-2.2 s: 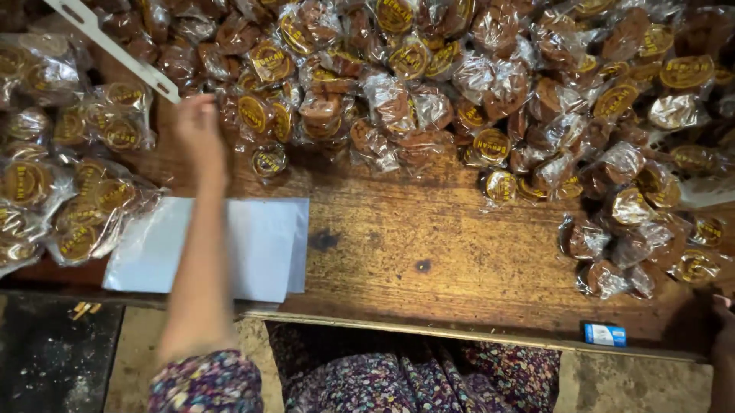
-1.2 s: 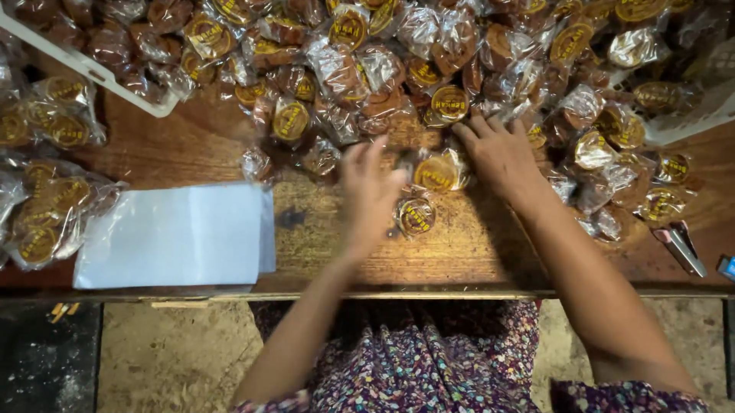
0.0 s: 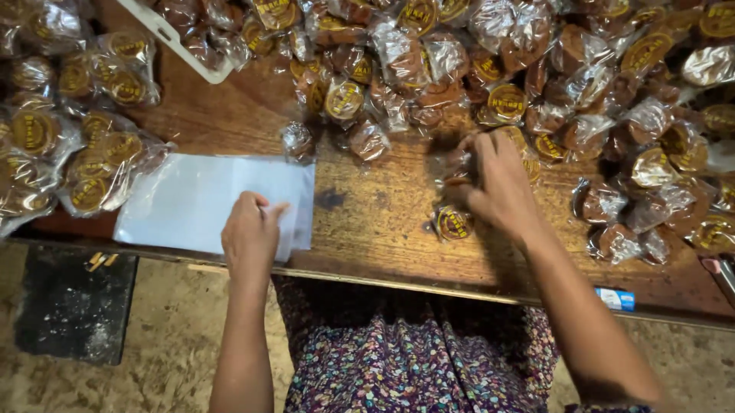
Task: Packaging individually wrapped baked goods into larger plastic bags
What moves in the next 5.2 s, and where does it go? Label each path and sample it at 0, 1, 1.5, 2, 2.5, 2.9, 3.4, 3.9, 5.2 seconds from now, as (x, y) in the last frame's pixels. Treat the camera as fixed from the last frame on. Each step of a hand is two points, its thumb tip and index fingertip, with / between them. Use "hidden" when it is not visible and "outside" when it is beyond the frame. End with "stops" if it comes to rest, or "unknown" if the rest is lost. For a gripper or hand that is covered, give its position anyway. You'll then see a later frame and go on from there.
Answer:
clear plastic bag: (216, 206) (228, 198) (348, 213) (387, 209) (387, 196) (391, 194) (395, 190) (402, 191) (410, 180)
wrapped round brown cake with yellow label: (452, 223) (474, 229) (487, 219) (452, 245) (452, 229) (450, 223) (438, 213) (444, 216) (426, 179)
wrapped round brown cake with yellow label: (542, 201) (542, 201) (542, 201) (542, 201) (542, 201) (542, 201) (542, 201) (607, 200) (426, 226)
left hand: (287, 204)/(264, 207) (278, 194)/(280, 201) (410, 226)/(409, 215) (426, 267)/(441, 207) (445, 261)/(458, 224) (436, 254)/(448, 220) (428, 254)/(444, 223) (414, 256)/(441, 220) (452, 278)/(487, 228)
right hand: (462, 194)/(465, 153) (471, 252)/(472, 210) (490, 241)/(494, 197) (461, 248)/(443, 211) (448, 234)/(456, 211) (480, 264)/(477, 236) (476, 229)/(487, 222) (622, 219)/(612, 181) (436, 237)/(427, 241)

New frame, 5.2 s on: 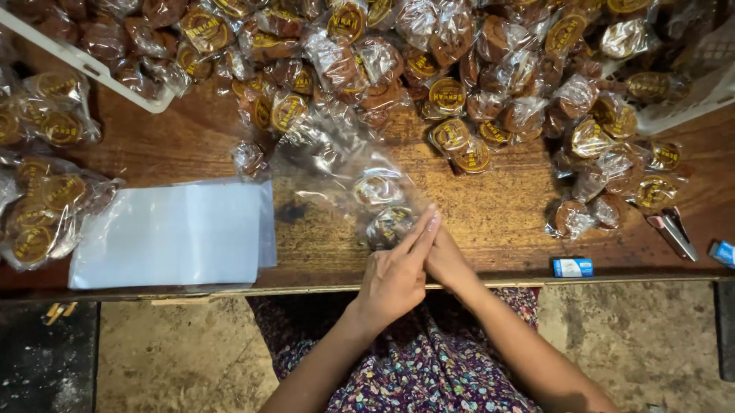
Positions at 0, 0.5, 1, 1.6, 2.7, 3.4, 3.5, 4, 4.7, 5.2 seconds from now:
clear plastic bag: (358, 184) (373, 194) (390, 214) (415, 226) (428, 217) (433, 231) (426, 230) (401, 220) (403, 221) (395, 220)
wrapped round brown cake with yellow label: (390, 226) (380, 217) (365, 217) (371, 210) (376, 217) (362, 212) stops
wrapped round brown cake with yellow label: (572, 219) (572, 219) (572, 219) (572, 219) (572, 219) (572, 219) (572, 219) (577, 224) (518, 273) (448, 253)
left hand: (418, 273)/(443, 219) (428, 290)/(452, 234) (449, 314)/(478, 261) (374, 187)/(375, 159) (392, 192)/(388, 169) (380, 188)/(374, 151) (412, 211)/(429, 164) (438, 256)/(443, 236) (439, 303)/(450, 243) (453, 292)/(470, 246)
right hand: (401, 236)/(394, 240) (401, 233)/(396, 225) (374, 232)/(387, 234) (398, 213)/(409, 200) (399, 232)/(393, 206) (592, 199)/(623, 188) (574, 188)/(609, 184) (594, 237)/(586, 223) (533, 288)/(506, 237) (455, 258)/(448, 240)

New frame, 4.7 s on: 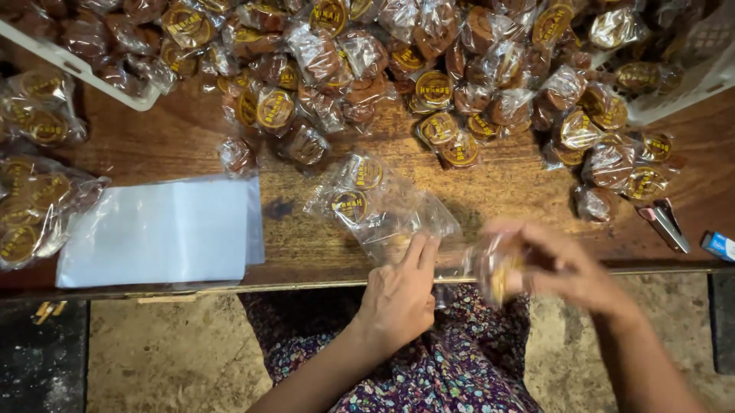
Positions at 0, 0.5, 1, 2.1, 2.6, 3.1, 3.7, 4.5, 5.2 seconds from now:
clear plastic bag: (388, 216) (381, 214) (381, 212) (388, 217) (384, 213) (389, 209) (393, 218) (388, 212) (372, 218)
wrapped round brown cake with yellow label: (501, 266) (435, 248) (395, 222) (382, 207) hidden hidden hidden (367, 196) (367, 196)
wrapped round brown cake with yellow label: (512, 108) (512, 108) (512, 108) (512, 108) (512, 108) (512, 108) (515, 133) (483, 198) (394, 245)
wrapped round brown cake with yellow label: (438, 128) (438, 128) (438, 128) (438, 128) (438, 128) (427, 138) (450, 132) (481, 125) (481, 125)
wrapped round brown cake with yellow label: (459, 149) (459, 149) (459, 149) (459, 149) (459, 149) (455, 147) (479, 135) (512, 118) (512, 118)
left hand: (425, 298)/(436, 237) (439, 286)/(455, 240) (446, 279)/(460, 234) (433, 255)/(434, 250) (370, 197)/(369, 166) (372, 201)/(369, 173) (369, 202)/(372, 174) (454, 269)/(471, 261) (440, 269)/(451, 238)
right hand: (516, 282)/(490, 230) (442, 253)/(435, 234) (444, 228)/(421, 209) (414, 222)/(406, 223) (378, 224)/(382, 210) (443, 163)/(470, 147) (513, 158)/(521, 124) (509, 219)/(479, 180) (415, 229)/(407, 221)

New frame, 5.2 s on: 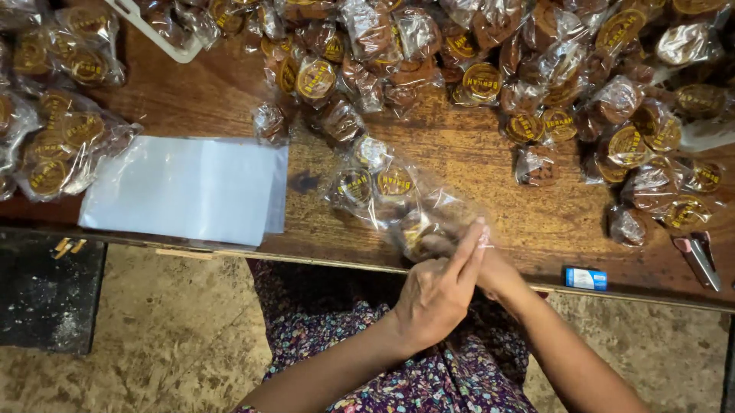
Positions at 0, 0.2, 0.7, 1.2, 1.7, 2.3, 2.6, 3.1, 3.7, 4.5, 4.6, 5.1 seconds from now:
clear plastic bag: (402, 204) (403, 207) (420, 217) (427, 214) (424, 211) (424, 212) (424, 214) (413, 204) (406, 201) (424, 201) stops
wrapped round brown cake with yellow label: (419, 235) (406, 234) (419, 232) hidden hidden hidden hidden (410, 211) (410, 211) (410, 211) hidden hidden
wrapped round brown cake with yellow label: (626, 147) (626, 147) (626, 147) (626, 147) (614, 159) (601, 173) (594, 180) (546, 198) (477, 250) (447, 191) hidden hidden
left hand: (466, 266)/(483, 237) (460, 273)/(481, 243) (420, 199)/(415, 160) (421, 194)/(414, 155) (424, 199)/(416, 157) (424, 197)/(415, 158) (427, 197)/(418, 157) (484, 277)/(492, 265) (445, 264)/(473, 195) (511, 265)/(536, 243) (460, 209)/(469, 191) (470, 163)/(460, 158)
right hand: (443, 222)/(435, 213) (404, 241)/(404, 216) (417, 255)/(405, 220) (535, 185)/(550, 197) (622, 115)/(646, 96) (543, 214)/(569, 172) (614, 177)/(605, 162) (535, 225)/(554, 180) (481, 255)/(478, 212) (485, 212)/(466, 203) (454, 203)/(460, 200) (472, 196)/(475, 184)

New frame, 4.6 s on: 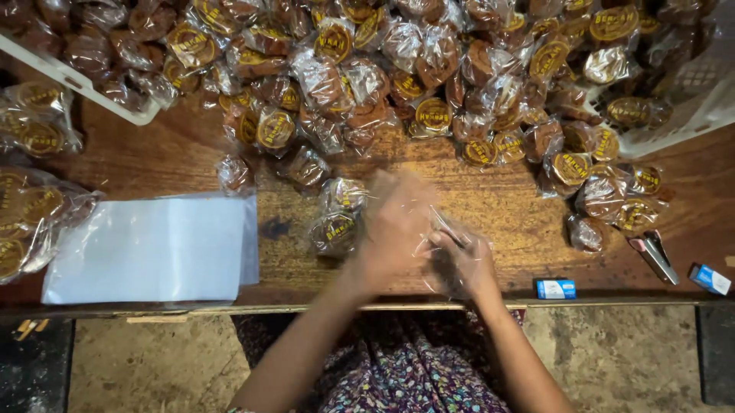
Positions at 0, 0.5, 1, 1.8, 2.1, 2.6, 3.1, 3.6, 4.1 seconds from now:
clear plastic bag: (396, 232) (393, 233) (392, 230) (389, 221) (391, 218) (394, 219) (390, 218) (385, 215) (397, 218)
left hand: (429, 240)/(436, 221) (435, 193)/(426, 187) (456, 204)/(456, 203) (410, 240)/(412, 197) (410, 249)/(409, 200) (409, 257)/(408, 200) (410, 253)/(408, 197) (414, 246)/(401, 189) (392, 241)/(401, 174)
right hand: (425, 232)/(432, 227) (440, 225)/(442, 212) (431, 237)/(427, 227) (415, 222)/(419, 206) (428, 235)/(420, 220) (424, 232)/(415, 219) (416, 208)/(405, 190) (492, 169)/(396, 177) (438, 194)/(407, 179)

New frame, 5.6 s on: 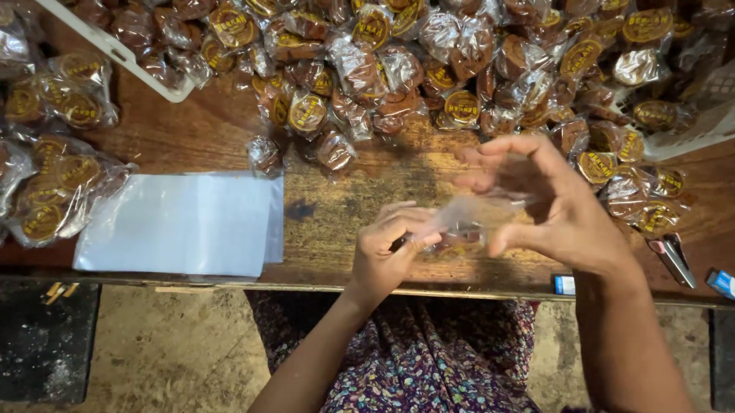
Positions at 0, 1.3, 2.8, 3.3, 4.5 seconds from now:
clear plastic bag: (454, 227) (457, 230) (448, 249) (465, 239) (490, 252)
pink and metal stapler: (673, 259) (673, 259) (673, 259) (666, 246) (511, 239)
left hand: (438, 238)/(433, 228) (446, 240)/(435, 249) (446, 248)/(447, 241) (447, 231)/(451, 224) (505, 299)/(495, 217)
right hand: (483, 250)/(484, 152) (491, 187)/(492, 147) (457, 250)/(455, 240) (659, 246)/(656, 230) (501, 253)/(501, 254)

